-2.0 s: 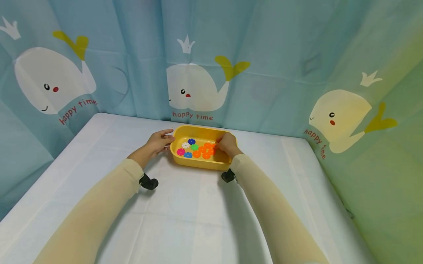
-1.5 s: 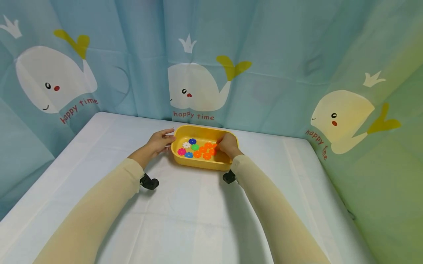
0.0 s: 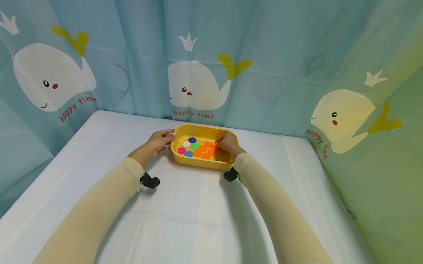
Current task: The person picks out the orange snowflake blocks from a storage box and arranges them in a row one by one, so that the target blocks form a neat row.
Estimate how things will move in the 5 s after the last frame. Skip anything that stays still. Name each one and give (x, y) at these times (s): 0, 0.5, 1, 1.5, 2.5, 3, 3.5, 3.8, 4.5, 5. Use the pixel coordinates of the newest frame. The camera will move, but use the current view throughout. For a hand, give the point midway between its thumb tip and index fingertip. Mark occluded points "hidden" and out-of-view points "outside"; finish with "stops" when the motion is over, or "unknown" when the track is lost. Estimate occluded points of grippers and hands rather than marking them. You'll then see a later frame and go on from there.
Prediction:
orange snowflake block: (215, 145) (215, 145) (216, 144) (217, 144) (223, 141) (225, 141) (227, 140) (229, 139) (235, 139) (238, 139)
right hand: (224, 146) (224, 144) (225, 144) (226, 143) (232, 140) (234, 138) (237, 138) (239, 137) (244, 137) (248, 138)

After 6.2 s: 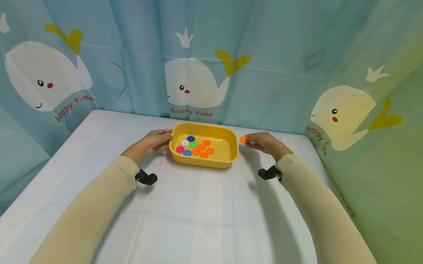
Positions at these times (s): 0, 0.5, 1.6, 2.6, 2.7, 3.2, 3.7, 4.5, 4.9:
orange snowflake block: (244, 139) (245, 142) (246, 147) stops
right hand: (254, 139) (255, 142) (255, 146) (258, 146) (258, 145) (253, 137) (240, 138) (225, 143) (221, 145)

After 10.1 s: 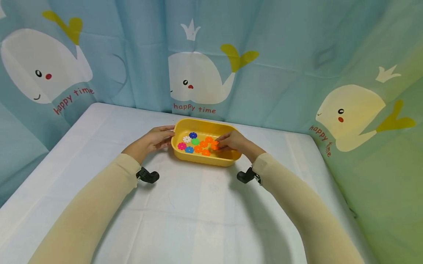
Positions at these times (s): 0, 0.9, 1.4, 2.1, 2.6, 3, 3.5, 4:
orange snowflake block: (215, 146) (222, 144) (225, 143) (230, 141) (234, 138) (237, 138) (244, 137) (249, 137)
right hand: (225, 144) (231, 143) (234, 142) (240, 140) (244, 137) (247, 136) (253, 135) (257, 136)

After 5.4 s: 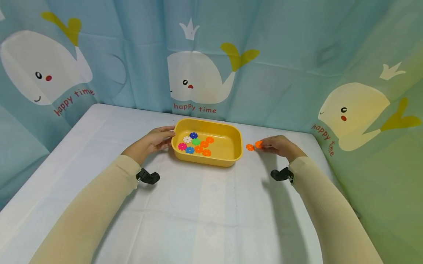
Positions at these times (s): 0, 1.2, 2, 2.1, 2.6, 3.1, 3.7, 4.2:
right hand: (269, 144) (269, 145) (266, 142) (262, 141) (247, 138) (233, 142) (221, 147) (216, 150)

